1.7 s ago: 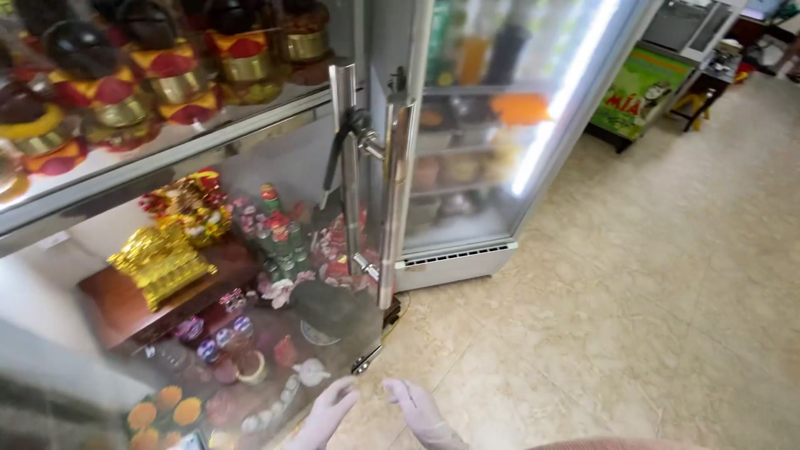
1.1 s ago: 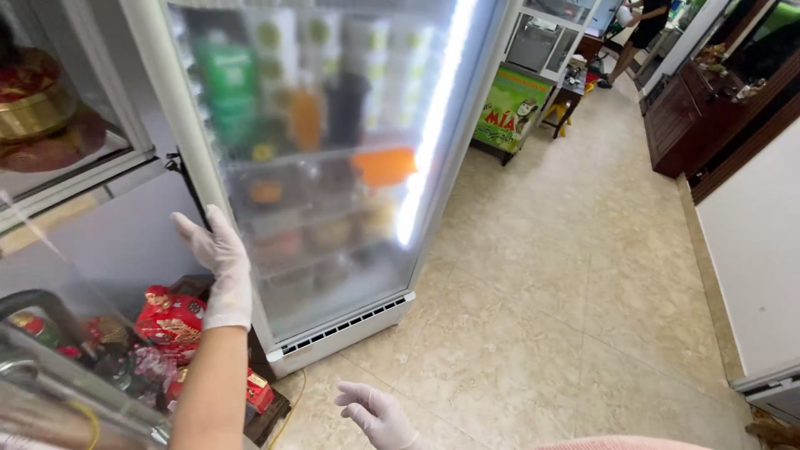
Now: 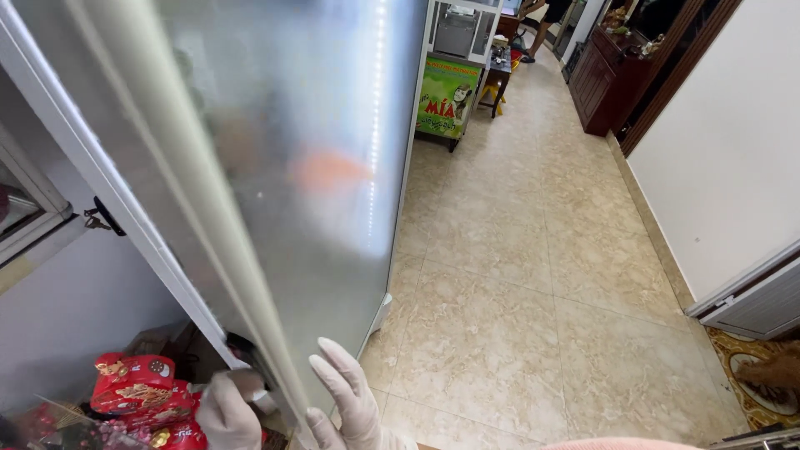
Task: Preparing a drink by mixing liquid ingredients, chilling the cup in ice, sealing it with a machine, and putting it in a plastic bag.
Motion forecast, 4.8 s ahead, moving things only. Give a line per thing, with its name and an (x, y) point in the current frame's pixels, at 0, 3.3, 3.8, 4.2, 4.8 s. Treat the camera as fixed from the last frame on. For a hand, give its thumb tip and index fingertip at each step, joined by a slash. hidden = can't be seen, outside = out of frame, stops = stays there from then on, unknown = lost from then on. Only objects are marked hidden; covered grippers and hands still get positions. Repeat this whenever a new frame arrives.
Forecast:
glass refrigerator door: (281, 200) outside hidden hidden hidden
left hand: (218, 402)/(228, 393) outside unknown
right hand: (313, 406)/(320, 358) outside unknown

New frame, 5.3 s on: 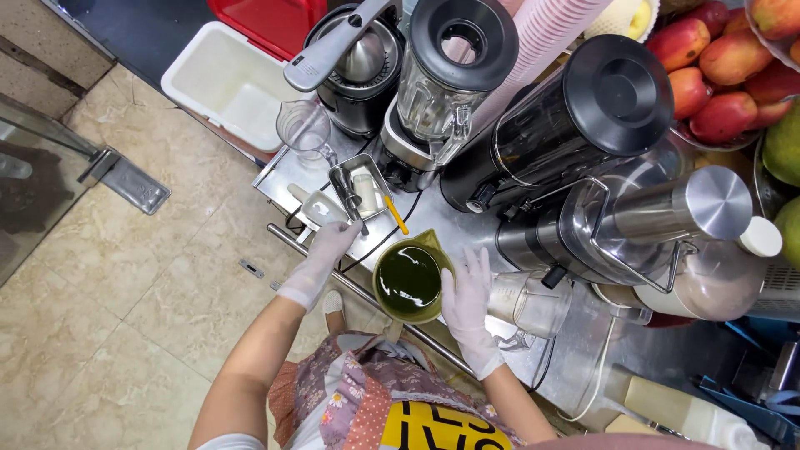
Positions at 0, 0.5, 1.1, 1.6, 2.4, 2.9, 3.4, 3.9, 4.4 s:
green plastic pitcher: (412, 280) (420, 271) (427, 266) (418, 271) (400, 249) (402, 249) (408, 248) stops
metal spoon: (350, 200) (353, 211) (397, 271) (434, 271) (415, 245) (411, 244) (413, 248) (510, 272) (455, 245)
translucent syrup squeeze bottle: (688, 414) (688, 414) (688, 414) (688, 414) (688, 414) (688, 414) (688, 414) (688, 414) (727, 416)
left hand: (360, 227)/(354, 238) (359, 222)/(363, 236) (424, 299)/(427, 316) (431, 338)/(410, 315) (372, 278)/(367, 275) (369, 277)/(368, 268) (369, 310)/(351, 283) (468, 341)/(497, 300) (472, 323)/(494, 283)
right hand: (446, 273)/(454, 252) (455, 259)/(455, 244) (434, 301)/(437, 283) (446, 281)/(446, 270) (417, 254)/(421, 256) (408, 254)/(413, 256) (430, 267)/(431, 261) (561, 293)/(564, 296) (714, 390)/(795, 449)

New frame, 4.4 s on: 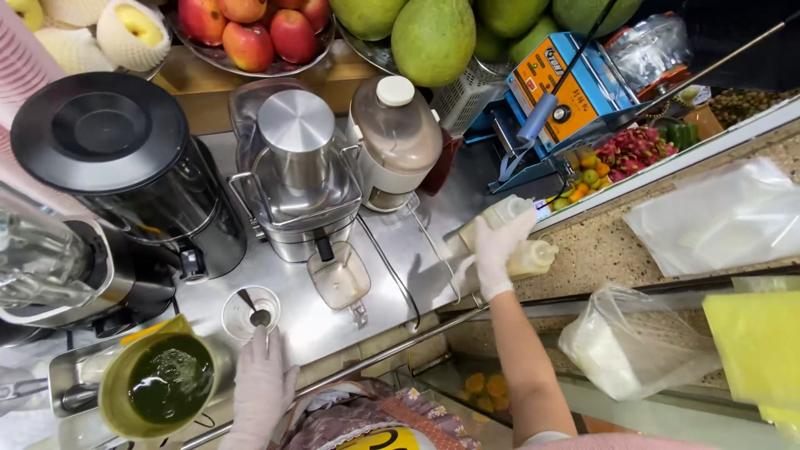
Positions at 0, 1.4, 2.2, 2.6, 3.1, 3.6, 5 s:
metal spoon: (254, 307) (254, 307) (250, 334) (267, 316) (280, 320) (284, 310) (300, 308)
translucent syrup squeeze bottle: (500, 221) (277, 405) (261, 422) (253, 412) (255, 392) (253, 390) (255, 382)
left hand: (294, 369)/(273, 325) outside/(247, 387) outside/(223, 441) (286, 435)/(229, 435) (282, 420)/(224, 414) (273, 425)/(219, 414) (281, 413)/(224, 411)
right hand: (474, 219)/(528, 208) (296, 408)/(279, 350) (185, 341)/(201, 350) (241, 313)/(246, 302) (267, 307)/(263, 294) (281, 309)/(270, 296) (330, 297)/(320, 298)

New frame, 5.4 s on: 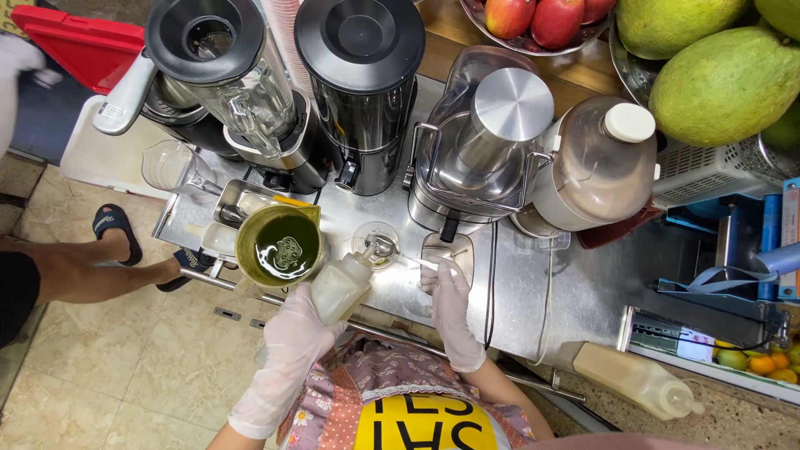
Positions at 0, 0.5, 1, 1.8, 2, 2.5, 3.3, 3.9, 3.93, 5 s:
metal spoon: (402, 255) (401, 254) (401, 255) (396, 255) (396, 256) (382, 257) hidden hidden hidden (399, 248)
translucent syrup squeeze bottle: (341, 286) (341, 287) (339, 284) (340, 286) (340, 287) (345, 283) (353, 285) (531, 318) (559, 321) (642, 328)
left hand: (344, 325)/(311, 294) (344, 326)/(310, 294) (343, 321)/(309, 287) (342, 322)/(310, 289) (341, 323)/(309, 291) (348, 318)/(318, 278) (352, 321)/(327, 278) (442, 349)/(440, 240) (445, 343)/(446, 239) (267, 277)/(209, 264)
right hand: (442, 264)/(431, 259) (437, 264)/(428, 258) (439, 266)/(429, 261) (439, 265)/(428, 260) (438, 266)/(427, 261) (388, 257)/(387, 251) (400, 266)/(392, 233) (525, 342)/(625, 298) (549, 338)/(665, 313) (435, 276)/(450, 249)

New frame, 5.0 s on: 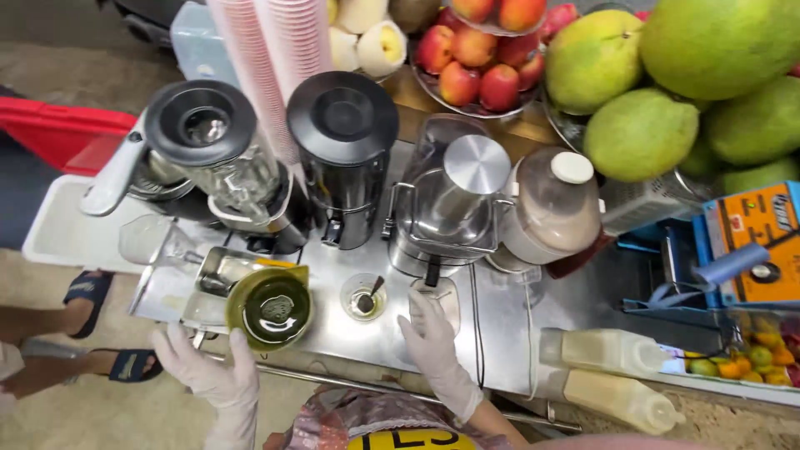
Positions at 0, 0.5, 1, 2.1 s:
green plastic pitcher: (271, 309) (264, 308) (293, 304) (286, 307)
metal spoon: (371, 294) (351, 295) stops
left hand: (243, 333)/(185, 324) (235, 346)/(242, 355) (256, 318)/(247, 342) (279, 314)/(248, 337)
right hand: (407, 317)/(418, 290) (357, 279)/(368, 275) (359, 273)/(365, 267) (358, 274)/(362, 266)

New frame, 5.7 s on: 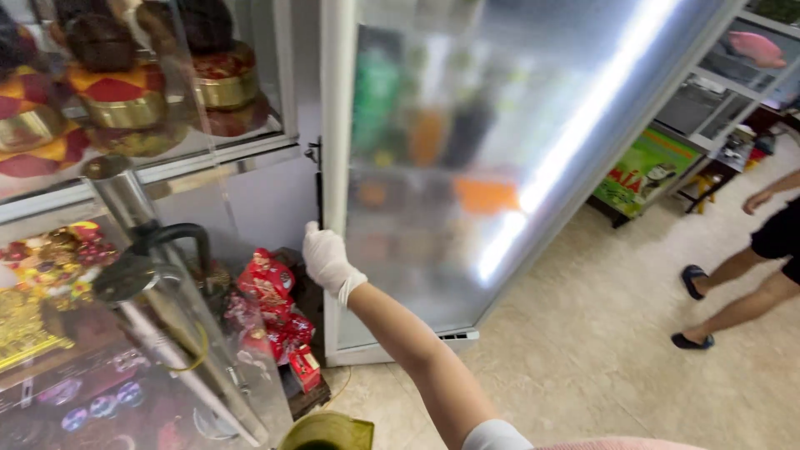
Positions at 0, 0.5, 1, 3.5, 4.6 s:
glass refrigerator door: (469, 169) (565, 203) (772, 203) hidden hidden
right hand: (317, 251)/(318, 235) (512, 388)/(528, 355) unknown

